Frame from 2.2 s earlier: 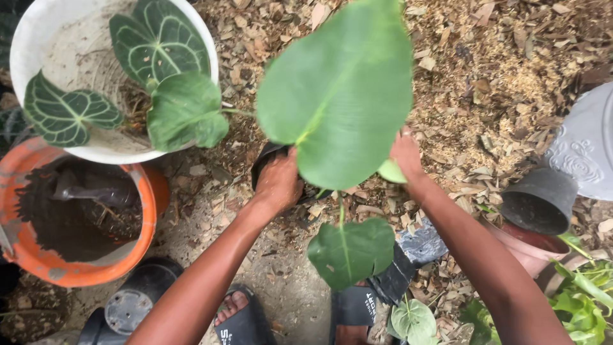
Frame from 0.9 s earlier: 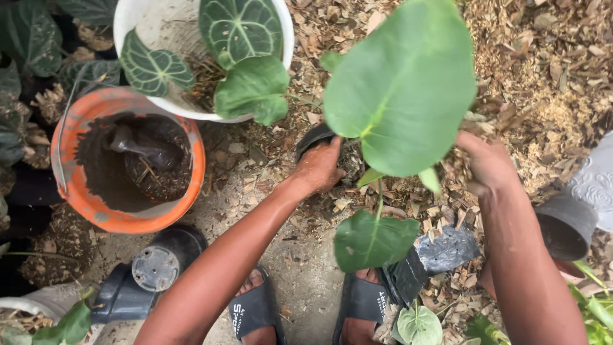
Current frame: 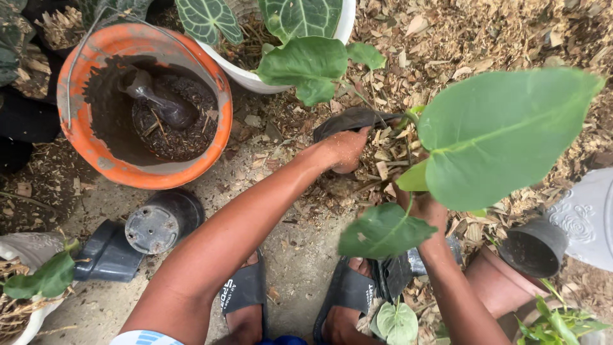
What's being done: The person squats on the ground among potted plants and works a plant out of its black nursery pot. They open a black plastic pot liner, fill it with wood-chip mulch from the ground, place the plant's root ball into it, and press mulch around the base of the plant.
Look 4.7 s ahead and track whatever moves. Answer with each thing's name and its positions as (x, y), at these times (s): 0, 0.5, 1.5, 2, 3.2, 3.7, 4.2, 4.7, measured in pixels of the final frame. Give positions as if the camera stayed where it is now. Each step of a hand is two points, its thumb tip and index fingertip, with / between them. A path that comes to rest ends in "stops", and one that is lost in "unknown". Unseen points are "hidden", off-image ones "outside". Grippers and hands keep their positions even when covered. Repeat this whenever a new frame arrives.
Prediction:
green plant with large heart-shaped leaves: (441, 149) (427, 124) (430, 100) (426, 93) (419, 106) (409, 95) (371, 118) (392, 89)
black plastic pot liner bag: (369, 144) (364, 141) (364, 141) (370, 131) (362, 138) (365, 143) (356, 149) (354, 145)
left hand: (343, 158)/(365, 121) (340, 153)/(357, 120) (337, 182)/(341, 176) (338, 175)/(345, 172) (335, 191)/(336, 182) (331, 133)/(317, 133) (340, 105)/(329, 101) (314, 122)/(302, 123)
right hand: (401, 178)/(403, 166) (358, 201)/(368, 166) (363, 197)/(363, 186) (342, 150)/(337, 167) (326, 169)/(337, 183) (407, 141)/(411, 151) (387, 162)/(392, 165) (387, 165)/(386, 170)

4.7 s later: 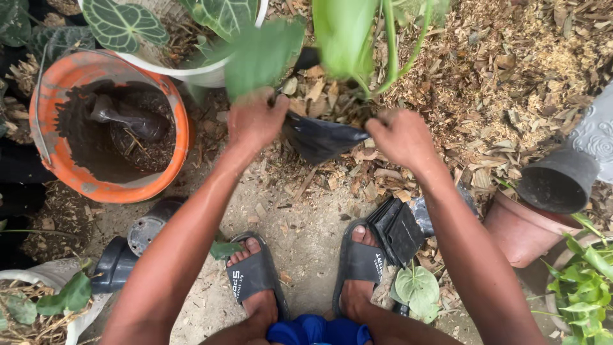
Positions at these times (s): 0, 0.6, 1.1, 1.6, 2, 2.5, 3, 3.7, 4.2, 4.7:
green plant with large heart-shaped leaves: (354, 43) (349, 55) (359, 47) (250, 84) (222, 133) (230, 135) (226, 144) (280, 141) (263, 169) (235, 149)
black plastic pot liner bag: (324, 115) (310, 114) (305, 115) stops
left hand: (282, 102)/(273, 106) (288, 132)/(277, 120) (354, 134)/(334, 78) (327, 154)/(317, 128) (321, 169)/(305, 136) (316, 165)/(298, 137) (316, 164)/(298, 138) (312, 191)/(297, 152) (319, 179)/(317, 138) (320, 179)/(316, 134)
right hand: (371, 126)/(374, 132) (350, 143)/(368, 155) (408, 114)/(414, 103) (358, 71)/(407, 8) (384, 118)/(385, 89) (339, 83)/(349, 61) (331, 134)/(321, 115) (341, 122)/(313, 105) (390, 109)/(440, 67) (353, 103)/(375, 58)

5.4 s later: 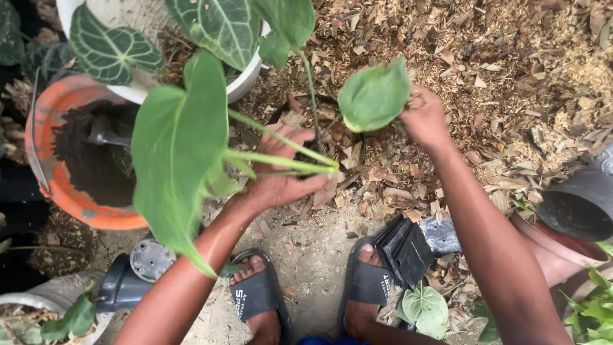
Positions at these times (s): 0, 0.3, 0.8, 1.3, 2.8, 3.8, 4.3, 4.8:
green plant with large heart-shaped leaves: (235, 139) (246, 130) (325, 164) (321, 135) (304, 114) (340, 130) (383, 122) (313, 114)
black plastic pot liner bag: (316, 137) (316, 137) (316, 137) hidden hidden hidden (320, 156) (325, 167)
left hand: (330, 177)/(314, 137) (328, 171)/(313, 129) (326, 195)/(318, 154) (316, 188)/(316, 149) (297, 146)/(291, 128) (302, 148)/(298, 118) (288, 121)/(279, 116) (299, 201)/(300, 187)
right hand: (387, 98)/(387, 97) (371, 129)/(371, 102) (363, 180)/(353, 162) (358, 194)/(345, 175) (369, 127)/(382, 128) (348, 151)/(350, 135) (385, 126)/(384, 120) (380, 175)/(402, 146)

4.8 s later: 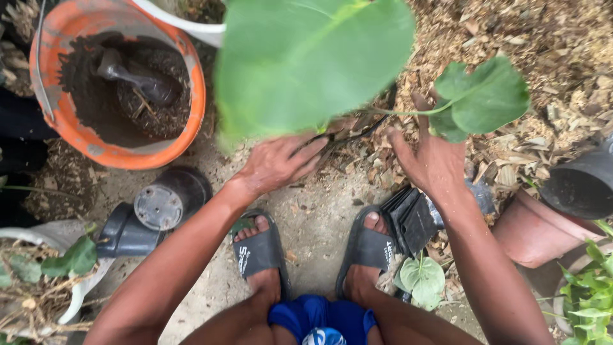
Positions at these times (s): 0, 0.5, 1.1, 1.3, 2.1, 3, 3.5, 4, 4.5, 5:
green plant with large heart-shaped leaves: (335, 67) (380, 52) (381, 83) (374, 60) (335, 49) (354, 116) (330, 103) (300, 122) (321, 55) (275, 66)
black plastic pot liner bag: (350, 115) (344, 95) (340, 102) (339, 105) (343, 94) hidden hidden (340, 96) (339, 103) (337, 106)
left hand: (311, 160)/(314, 145) (317, 143)/(330, 137) (309, 149)/(316, 135) (312, 145)/(316, 130) (277, 94)/(288, 84) (324, 157)/(328, 151) (304, 157)/(291, 135) (293, 155)/(287, 143) (294, 76)/(289, 67) (288, 95)/(284, 84)
right hand: (397, 136)/(423, 106) (323, 117)/(321, 121) (354, 142)/(349, 125) (375, 140)/(374, 130) (380, 127)/(390, 141) (311, 126)/(306, 133) (366, 142)/(358, 111) (377, 93)/(384, 89) (378, 116)/(394, 121) (378, 93)/(392, 99)

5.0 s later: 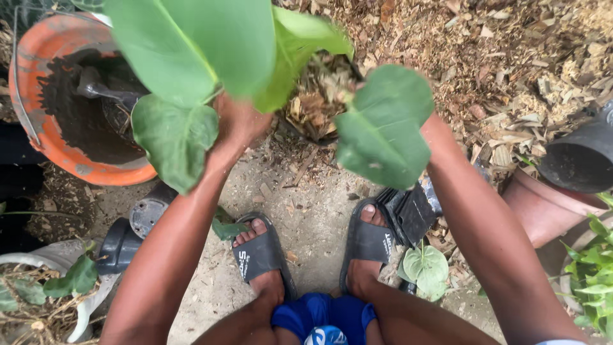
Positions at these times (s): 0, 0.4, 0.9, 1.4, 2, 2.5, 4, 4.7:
green plant with large heart-shaped leaves: (254, 67) (285, 76) (334, 108) (270, 82) (340, 60) (415, 46) (389, 25) (343, 35)
black plastic pot liner bag: (321, 101) (340, 102) (341, 38) (335, 61) (334, 65) (333, 67) (315, 66) (319, 78)
left hand: (270, 94)/(267, 84) (321, 102)/(309, 83) (312, 83)/(310, 59) (327, 109)/(320, 95) (329, 93)/(319, 53) (321, 85)/(329, 56) (319, 121)/(322, 113) (294, 104)/(281, 110)
right hand: (361, 84)/(376, 88) (387, 80)/(402, 63) (379, 58)/(431, 14) (380, 136)/(406, 74) (357, 134)/(366, 104) (439, 70)/(425, 67) (349, 121)/(354, 109) (366, 55)/(371, 43)

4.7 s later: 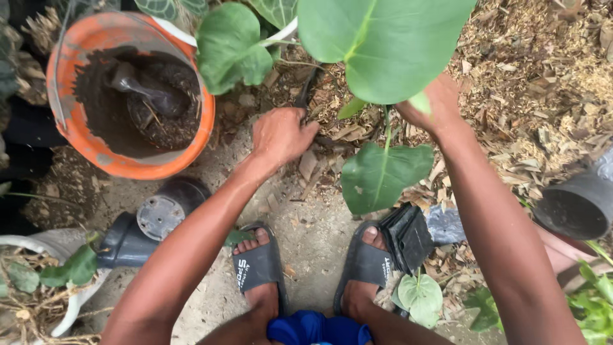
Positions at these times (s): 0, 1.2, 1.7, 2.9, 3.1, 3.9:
green plant with large heart-shaped leaves: (369, 67) (418, 81) (361, 102) (305, 102) (308, 93) (329, 108)
black plastic pot liner bag: (347, 103) (372, 112) hidden (364, 111) (364, 111) hidden
left hand: (314, 124)/(300, 128) (337, 85)/(324, 41) (345, 135)/(343, 96) (384, 149)/(376, 101) (379, 149)/(370, 107) (370, 155)/(358, 115)
right hand: (388, 88)/(392, 78) (376, 169)/(378, 172) (428, 86)/(446, 50) (419, 116)/(427, 105) (448, 102)/(459, 77) (380, 110)/(372, 95)

